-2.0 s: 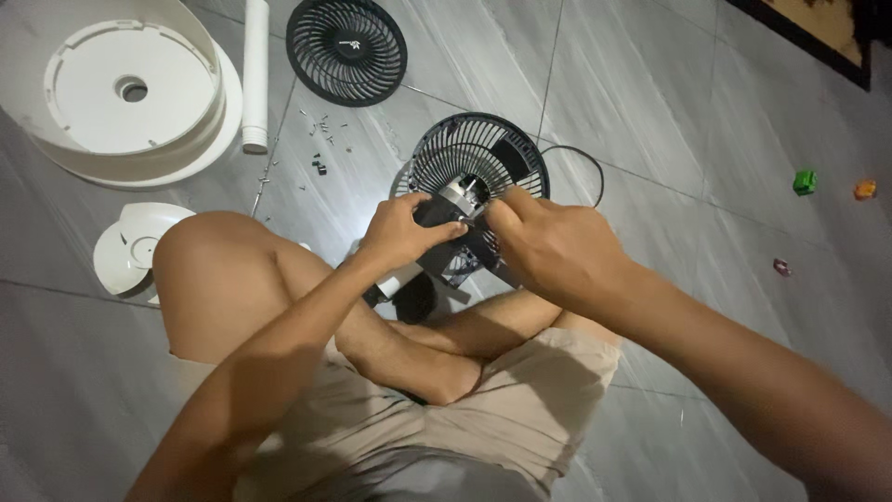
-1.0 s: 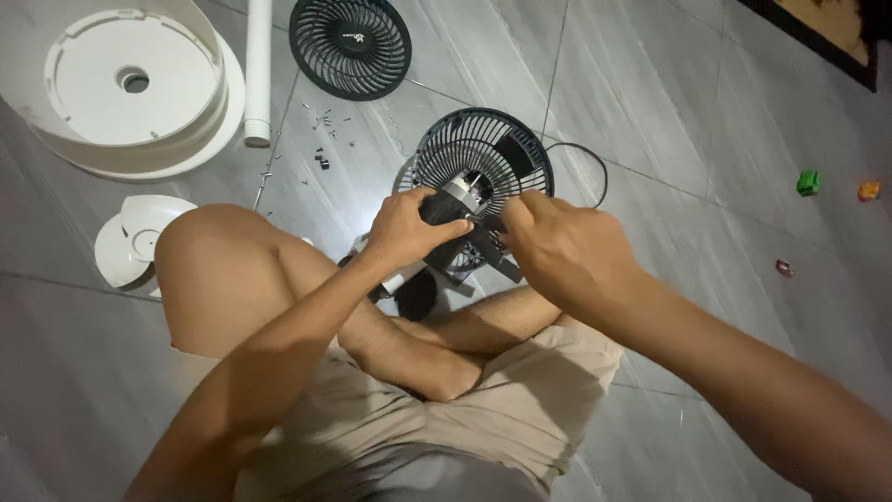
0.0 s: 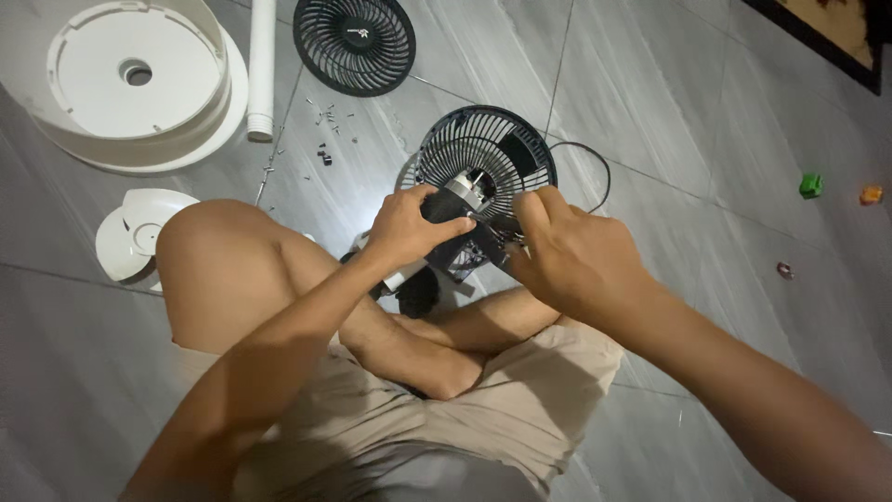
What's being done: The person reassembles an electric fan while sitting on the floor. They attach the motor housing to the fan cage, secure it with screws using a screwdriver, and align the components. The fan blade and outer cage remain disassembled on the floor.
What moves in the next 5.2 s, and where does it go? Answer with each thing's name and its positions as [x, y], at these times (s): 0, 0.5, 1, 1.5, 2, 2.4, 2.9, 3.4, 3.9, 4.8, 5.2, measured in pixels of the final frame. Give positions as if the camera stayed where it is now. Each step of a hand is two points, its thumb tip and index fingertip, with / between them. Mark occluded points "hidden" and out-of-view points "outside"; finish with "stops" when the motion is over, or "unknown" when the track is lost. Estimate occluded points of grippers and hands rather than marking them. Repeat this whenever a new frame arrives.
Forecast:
black fan motor housing with metal motor: [450, 213] [449, 211] [449, 213] [449, 210] [442, 212] [439, 218] [431, 226] [427, 221] [429, 217] [505, 192] [455, 206]
black-handled screwdriver: [507, 226] [509, 225] [504, 225] [505, 227] [582, 188] [513, 248] [628, 224] [500, 235] [488, 223] [556, 218] [502, 225]
left hand: [471, 227]/[437, 198] [470, 226]/[435, 196] [470, 226]/[435, 197] [468, 225]/[431, 192] [462, 220]/[430, 195] [457, 217]/[441, 203] [437, 201]/[439, 201] [398, 182]/[431, 197] [390, 185]/[439, 175] [486, 156]/[499, 142] [453, 197]/[454, 162]
right hand: [519, 240]/[537, 226] [509, 247]/[546, 238] [511, 250]/[538, 234] [506, 244]/[532, 231] [598, 210]/[592, 228] [493, 270]/[502, 259] [618, 244]/[595, 243] [473, 256]/[475, 254] [446, 247]/[456, 220] [515, 220]/[527, 219] [476, 238]/[482, 209]

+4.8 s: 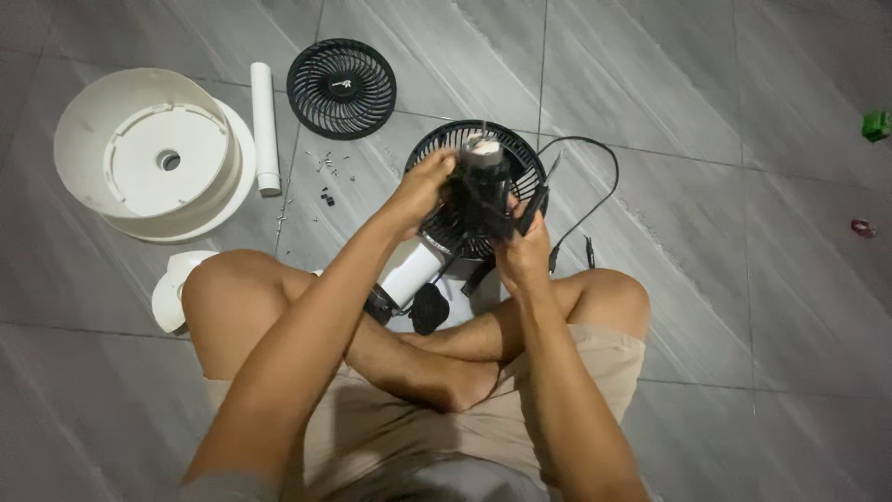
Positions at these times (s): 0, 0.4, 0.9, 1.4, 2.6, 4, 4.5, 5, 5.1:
black fan motor housing with metal motor: [481, 187] [432, 210] [422, 216] [417, 214] [416, 212] [428, 219] stops
black-handled screwdriver: [535, 201] [481, 218] [570, 234] [539, 233] [552, 240] [533, 227] [524, 229] [514, 233] [512, 233]
black plastic bracket arm: [477, 278] [477, 278] [477, 278] [477, 278] [501, 278] [485, 257] [477, 259] stops
left hand: [453, 158]/[467, 144] [425, 201]/[426, 171] [397, 211]/[404, 177] [393, 212]/[406, 176] [392, 213]/[402, 176] [416, 227]/[416, 180] [427, 232]/[424, 186] [439, 236]/[431, 191] [442, 238]/[433, 192]
right hand: [495, 211]/[509, 208] [456, 234]/[462, 207] [548, 242]/[548, 243] [522, 245]/[526, 250] [527, 248]/[534, 251] [498, 234]/[508, 239] [482, 240]/[499, 243] [472, 240]/[485, 239] [470, 239]/[484, 238]

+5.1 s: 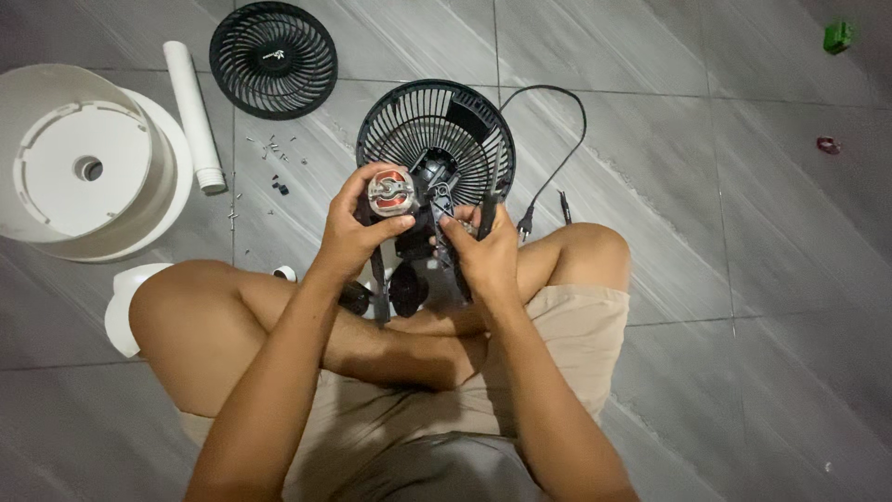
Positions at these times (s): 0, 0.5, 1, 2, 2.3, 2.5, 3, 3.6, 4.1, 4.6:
black fan motor housing with metal motor: [400, 208] [400, 207] [399, 207] [395, 205] [395, 204] [395, 204] [396, 205] [393, 202] [412, 203] [420, 217]
black-handled screwdriver: [489, 205] [477, 213] [465, 215] [473, 220] [460, 223] [445, 224] [434, 231] [486, 206] [506, 193] [484, 201]
black plastic bracket arm: [449, 237] [448, 241] [442, 223] [444, 226] [439, 219] [436, 219] [437, 217] [434, 236] [417, 251] [418, 254]
left hand: [413, 222]/[396, 171] [411, 219]/[393, 171] [418, 223]/[399, 174] [415, 216]/[391, 170] [416, 216]/[390, 170] [417, 216]/[391, 172] [417, 217]/[391, 172] [390, 209]/[387, 164] [368, 215]/[387, 165] [383, 205]/[397, 180]
right hand: [444, 218]/[460, 214] [442, 229]/[460, 216] [439, 232]/[457, 222] [445, 234]/[451, 220] [445, 240]/[445, 220] [448, 242]/[445, 216] [447, 249]/[444, 206] [442, 219]/[469, 223] [455, 202]/[481, 187] [441, 211]/[446, 204]

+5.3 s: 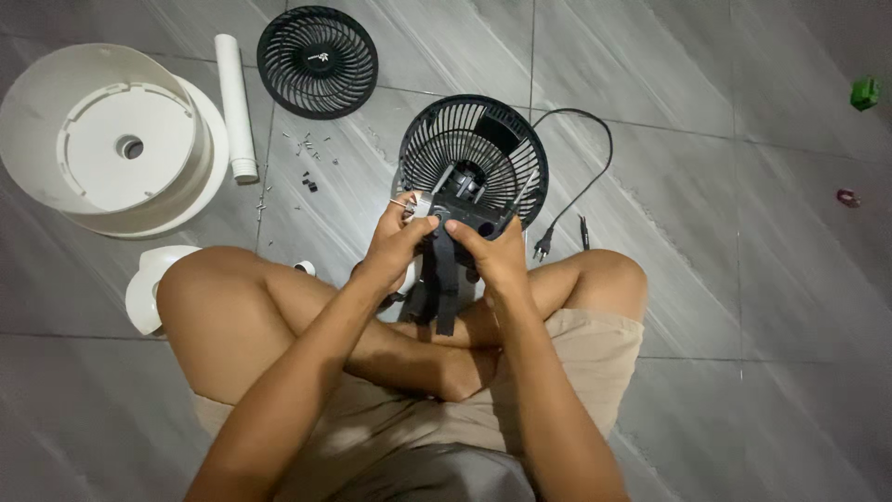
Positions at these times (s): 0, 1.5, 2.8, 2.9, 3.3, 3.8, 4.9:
black-handled screwdriver: [510, 211] [547, 211] [323, 154] [323, 154] [421, 86] [485, 190] [495, 195]
black plastic bracket arm: [446, 272] [453, 274] [456, 267] [456, 268] [457, 267] [465, 278] [465, 279]
small silver screw: hidden hidden hidden hidden [385, 109] [451, 201] [456, 204]
left hand: [432, 219]/[429, 194] [449, 222]/[428, 187] [458, 221]/[435, 192] [457, 221]/[437, 193] [460, 217]/[432, 185] [470, 220]/[440, 182] [470, 224]/[447, 190]
right hand: [451, 226]/[461, 217] [562, 197]/[537, 208] [333, 156]/[324, 153] [333, 149]/[318, 149] [390, 112]/[395, 106] [460, 204]/[449, 196] [463, 207]/[455, 198]

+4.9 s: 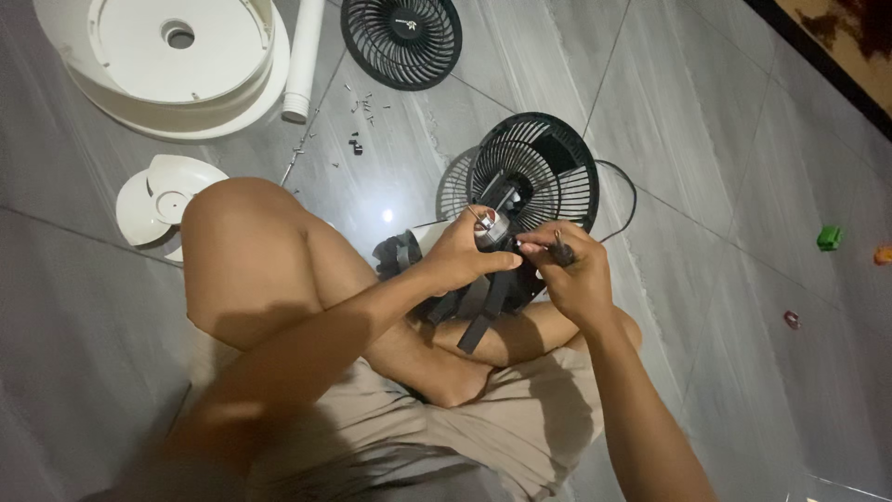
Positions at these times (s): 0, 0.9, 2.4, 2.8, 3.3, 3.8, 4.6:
black-handled screwdriver: [560, 250] [585, 262] [552, 258] stops
right hand: [524, 248]/[520, 237] [556, 263]/[575, 223] [582, 283]/[559, 262] [566, 264]/[574, 258] [557, 271]/[581, 265] [550, 272]/[588, 268] [556, 285]/[580, 265]

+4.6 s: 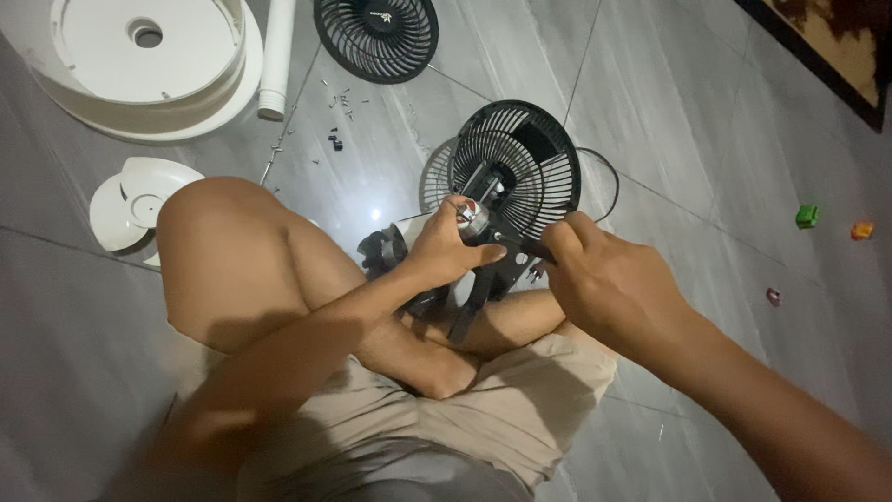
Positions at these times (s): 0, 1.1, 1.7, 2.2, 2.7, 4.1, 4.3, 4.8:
black-handled screwdriver: [534, 248] [533, 247] [529, 247] [532, 255] [533, 250] [541, 262] stops
right hand: [540, 272]/[562, 251] [542, 261]/[583, 261] [526, 259]/[575, 262] [538, 275]/[580, 278] [534, 268]/[576, 271] [553, 275]/[569, 266] [545, 277]/[577, 277] [549, 280]/[567, 271]

